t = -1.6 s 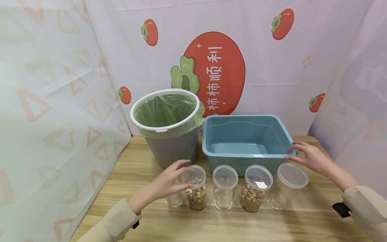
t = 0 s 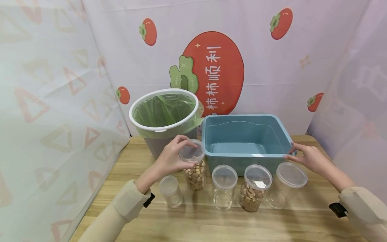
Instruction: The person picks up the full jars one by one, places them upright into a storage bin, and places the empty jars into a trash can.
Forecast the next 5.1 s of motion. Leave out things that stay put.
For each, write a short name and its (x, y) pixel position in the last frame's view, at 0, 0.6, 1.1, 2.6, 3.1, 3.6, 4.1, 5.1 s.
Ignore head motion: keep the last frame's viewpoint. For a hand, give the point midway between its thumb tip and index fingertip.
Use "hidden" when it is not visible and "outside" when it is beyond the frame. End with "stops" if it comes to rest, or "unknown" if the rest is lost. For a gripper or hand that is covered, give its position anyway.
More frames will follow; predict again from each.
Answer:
clear lidded jar of nuts: (193, 166) (200, 137) (216, 120) (222, 142) (223, 145) stops
left hand: (196, 157) (204, 120) (223, 103) (229, 132) (229, 138) (228, 141) (228, 141) (249, 162)

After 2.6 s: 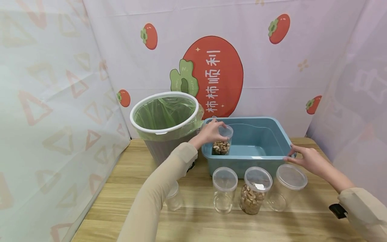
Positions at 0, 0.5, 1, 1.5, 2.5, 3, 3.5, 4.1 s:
left hand: (229, 134) (229, 140) (228, 143) (228, 143) (249, 163) (261, 176) (268, 183) (267, 186)

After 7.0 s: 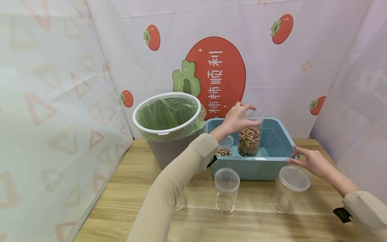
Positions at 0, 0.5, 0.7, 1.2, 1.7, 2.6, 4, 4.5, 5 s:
wide clear lidded jar of nuts: (250, 134) (247, 140) (247, 144) (246, 148) (248, 150) (245, 149) stops
left hand: (260, 116) (257, 129) (257, 134) (255, 143) (256, 149) (246, 144) (171, 134) (154, 131) (152, 132)
right hand: (292, 156) (292, 155) (292, 155) (292, 156) (291, 156) (292, 157) (290, 176) (288, 180) (288, 182)

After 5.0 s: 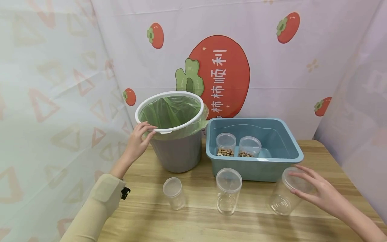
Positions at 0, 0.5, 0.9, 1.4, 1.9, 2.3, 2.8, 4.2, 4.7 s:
wide empty clear lidded jar: (290, 192) (289, 188) (292, 176) (292, 166) (288, 155) (277, 144) (263, 126) (208, 86) (194, 97)
right hand: (292, 185) (293, 179) (297, 168) (297, 157) (296, 145) (289, 131) (274, 111) (220, 63) (198, 76)

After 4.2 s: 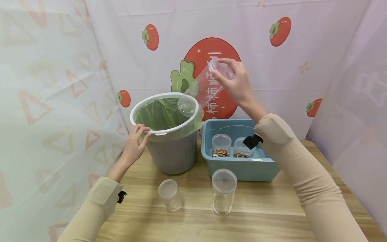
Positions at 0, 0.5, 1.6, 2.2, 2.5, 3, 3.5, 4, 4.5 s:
wide empty clear lidded jar: (204, 87) (190, 98) (179, 116) hidden hidden hidden hidden hidden hidden
right hand: (215, 65) (194, 78) (178, 108) (189, 121) (195, 132) (203, 150) (212, 164) (220, 177) (220, 183)

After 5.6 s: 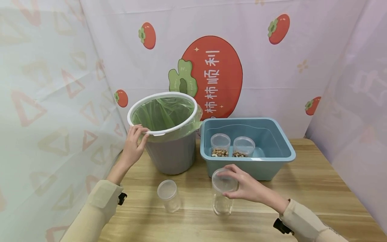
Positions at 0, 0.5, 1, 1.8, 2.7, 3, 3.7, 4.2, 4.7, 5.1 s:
tall empty clear lidded jar: (224, 192) (222, 183) (217, 156) (216, 130) (207, 102) (197, 95) (187, 102) (181, 108) (170, 111) hidden
right hand: (220, 186) (221, 170) (225, 140) (231, 109) (230, 79) (222, 75) (202, 83) (188, 93) (185, 110) (184, 126)

